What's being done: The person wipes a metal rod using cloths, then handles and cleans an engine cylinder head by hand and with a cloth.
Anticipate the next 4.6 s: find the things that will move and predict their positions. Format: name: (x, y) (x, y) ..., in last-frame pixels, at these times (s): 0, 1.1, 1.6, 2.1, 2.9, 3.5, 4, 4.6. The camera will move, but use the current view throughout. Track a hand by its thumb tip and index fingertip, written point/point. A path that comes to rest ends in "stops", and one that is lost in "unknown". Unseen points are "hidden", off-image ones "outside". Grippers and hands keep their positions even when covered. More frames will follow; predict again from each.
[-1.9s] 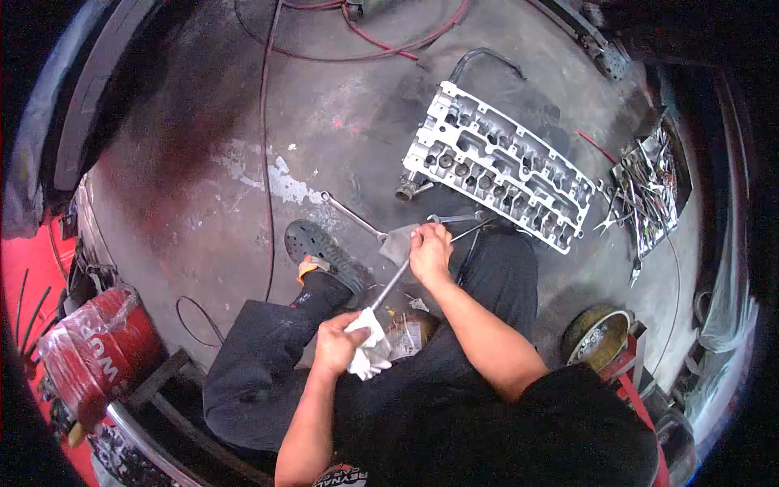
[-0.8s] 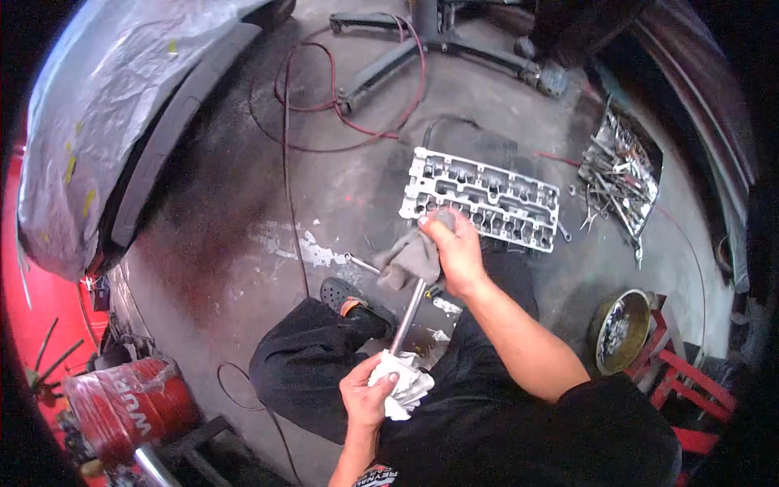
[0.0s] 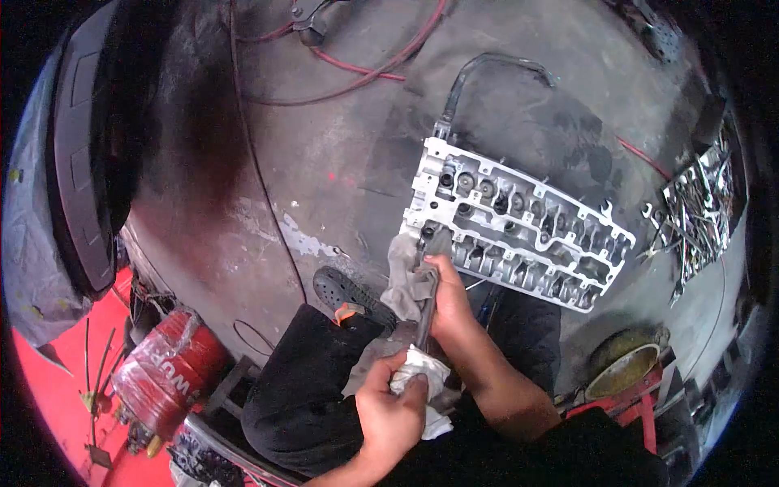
white cloth: (422, 384) (429, 336) (426, 338) (420, 347) (427, 378) (435, 352) (437, 369) (429, 351)
gray rag: (410, 275) (413, 282) (412, 282) (416, 283) (417, 283) (417, 299) stops
left hand: (417, 379)/(408, 358) (437, 352)/(429, 323) (423, 345)/(417, 325) (421, 368)/(415, 342) (422, 382)/(412, 357) (433, 374)/(424, 345) (436, 375)/(419, 351) (433, 374)/(422, 339)
right hand: (429, 254)/(411, 258) (437, 257)/(401, 262) (441, 248)/(402, 258) (445, 249)/(411, 258) (433, 250)/(407, 261) (434, 261)/(423, 274) (427, 266)/(418, 277) (430, 259)/(414, 266)

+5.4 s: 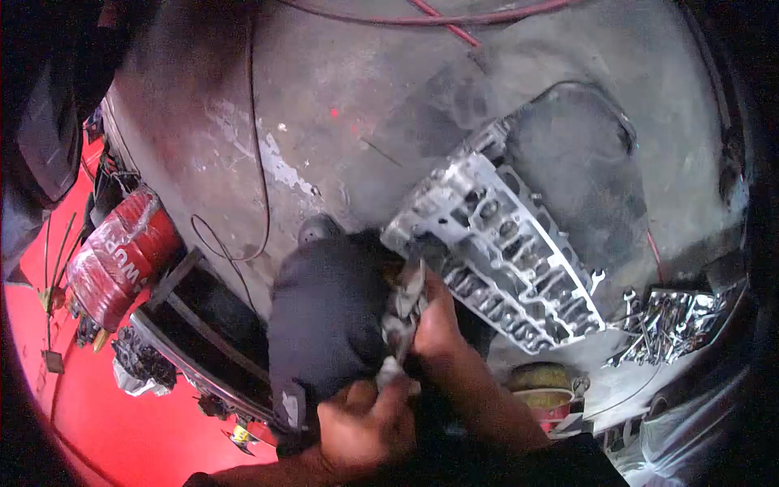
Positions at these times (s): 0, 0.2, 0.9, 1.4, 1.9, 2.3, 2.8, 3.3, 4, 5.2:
metal rod tool: (403, 348) (404, 346) (373, 370) (389, 352) (380, 342) (388, 352) (392, 357) (396, 356) (396, 346) (362, 367)
white cloth: (396, 377) (397, 380) (365, 405) (384, 396) (375, 397) (386, 400) (390, 402) (396, 403) (391, 381) (360, 418)
gray rag: (407, 302) (398, 300) (384, 305) (390, 295) (383, 287) (388, 299) (390, 302) (393, 300) (413, 289) (376, 297)
left hand: (397, 406)/(405, 381) (397, 406)/(402, 383) (363, 406)/(365, 396) (374, 404)/(374, 386) (366, 395)/(361, 373) (374, 405)/(373, 383) (380, 407)/(380, 385) (386, 409)/(385, 384) (381, 397)/(388, 373) (349, 407)/(350, 394)
right hand: (419, 261)/(405, 274) (419, 264)/(408, 278) (388, 298)/(380, 298) (408, 270)/(387, 280) (401, 271)/(388, 272) (404, 279)/(393, 283) (402, 281)/(390, 285) (404, 281)/(394, 287) (413, 271)/(395, 274) (392, 289)/(382, 285)

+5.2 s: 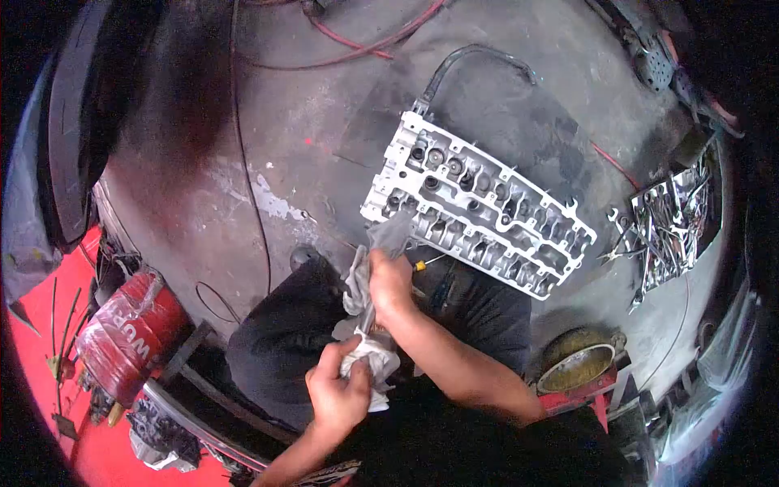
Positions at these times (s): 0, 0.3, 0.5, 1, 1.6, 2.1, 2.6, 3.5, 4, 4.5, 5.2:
metal rod tool: (366, 320) (374, 317) (377, 305) (364, 328) (324, 376) (308, 400) (347, 347) (353, 328) (347, 324) (348, 320) (362, 333)
white cloth: (374, 366) (379, 367) (381, 356) (366, 362) (338, 401) (312, 414) (351, 370) (356, 350) (347, 345) (349, 342) (360, 356)
gray rag: (369, 265) (372, 265) (373, 259) (363, 308) (385, 284) (399, 301) (399, 279) (414, 273) stops
left hand: (360, 356)/(357, 338) (368, 361)/(361, 341) (374, 354)/(364, 330) (361, 369)/(354, 353) (330, 396)/(331, 385) (303, 411)/(305, 400) (341, 373)/(341, 364) (357, 365)/(353, 356) (357, 369)/(351, 355) (353, 362)/(351, 350) (354, 362)/(348, 351)
right hand: (379, 247)/(370, 249) (377, 249)/(367, 258) (380, 240)/(369, 249) (368, 286)/(374, 296) (415, 310)/(423, 304) (436, 330)/(440, 316) (400, 254)/(401, 250) (411, 264)/(416, 256) (418, 240)/(424, 228) (428, 238)/(431, 227) (383, 298)/(383, 295)

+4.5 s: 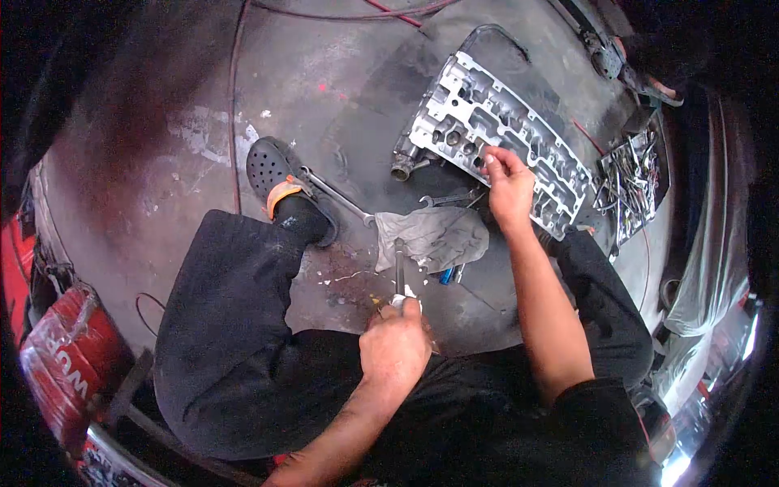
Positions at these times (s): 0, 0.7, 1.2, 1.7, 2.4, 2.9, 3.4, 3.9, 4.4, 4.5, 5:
metal rod tool: (399, 269) (423, 285) (420, 274) (397, 262) (392, 264) (391, 266) (395, 266) (408, 266) (423, 279) (422, 289) (420, 276)
white cloth: (403, 300) (414, 318) (418, 312) (400, 303) (399, 305) (398, 305) (400, 305) (411, 311) (427, 325) (419, 322) (418, 349)
left hand: (412, 327)/(406, 311) (410, 328)/(400, 316) (413, 328)/(406, 317) (415, 332)/(406, 307) (413, 337)/(405, 307) (410, 333)/(404, 309) (413, 331)/(407, 308) (413, 331)/(404, 307) (424, 336)/(416, 317) (430, 343)/(421, 323) (383, 213)/(368, 214)
right hand: (485, 159)/(483, 152) (412, 258)/(409, 255) (484, 185)/(487, 179) (460, 140)/(458, 136) (457, 141)/(456, 137) (456, 141)/(456, 135) (461, 141)/(462, 131) (451, 194)/(454, 192) (420, 245)/(430, 235) (413, 253)/(426, 238) (427, 251)/(427, 250)

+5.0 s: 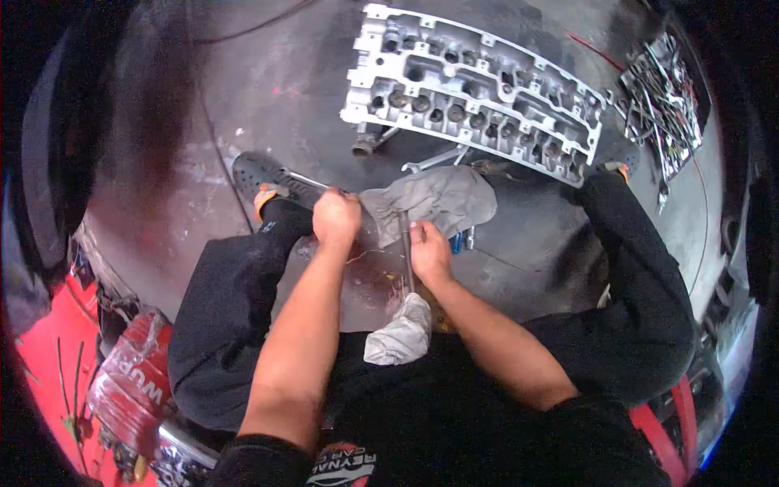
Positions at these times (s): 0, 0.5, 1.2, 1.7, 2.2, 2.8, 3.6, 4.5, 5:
left hand: (354, 196)/(343, 199) (357, 187)/(350, 184) (385, 197)/(379, 194) (381, 195)/(374, 194) (384, 196)/(378, 195) (387, 198)/(381, 196) (382, 181)/(375, 174) (410, 134)/(411, 101) (416, 134)/(419, 110)
right hand: (415, 224)/(420, 221) (452, 168)/(464, 172) (396, 100)/(404, 91) (396, 102)/(406, 96) (396, 100)/(407, 95) (398, 104)/(408, 98) (396, 99)/(407, 94) (400, 101)/(400, 95) (398, 102)/(400, 93)

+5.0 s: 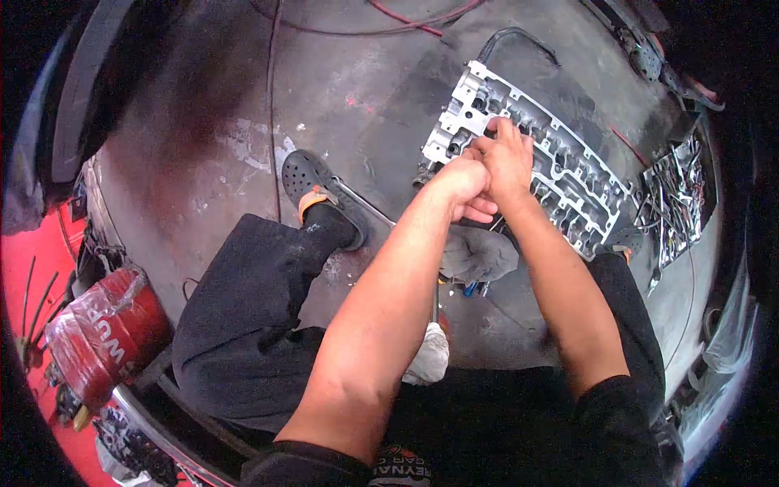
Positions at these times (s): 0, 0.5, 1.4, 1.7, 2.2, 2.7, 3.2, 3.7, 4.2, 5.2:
yellow and black screwdriver: (498, 221) (498, 221) (498, 221) (498, 221) (498, 221) (498, 221) (498, 221) (508, 228) (530, 262) (456, 168)
left hand: (488, 188)/(491, 168) (496, 192)/(462, 155) (467, 189)/(469, 151) (465, 187)/(471, 150) (465, 184)/(471, 158) (458, 184)/(462, 152) (456, 231)/(452, 229) (497, 240)/(493, 238) (512, 270)/(513, 256) (423, 185)/(422, 171)
right hand: (475, 155)/(478, 148) (503, 164)/(501, 153) (509, 198)/(511, 190) (510, 199)/(513, 192) (510, 200)/(512, 192) (521, 152)/(521, 143) (522, 236)/(522, 232) (520, 250)/(522, 246) (594, 283)/(579, 271) (479, 256)/(470, 255)

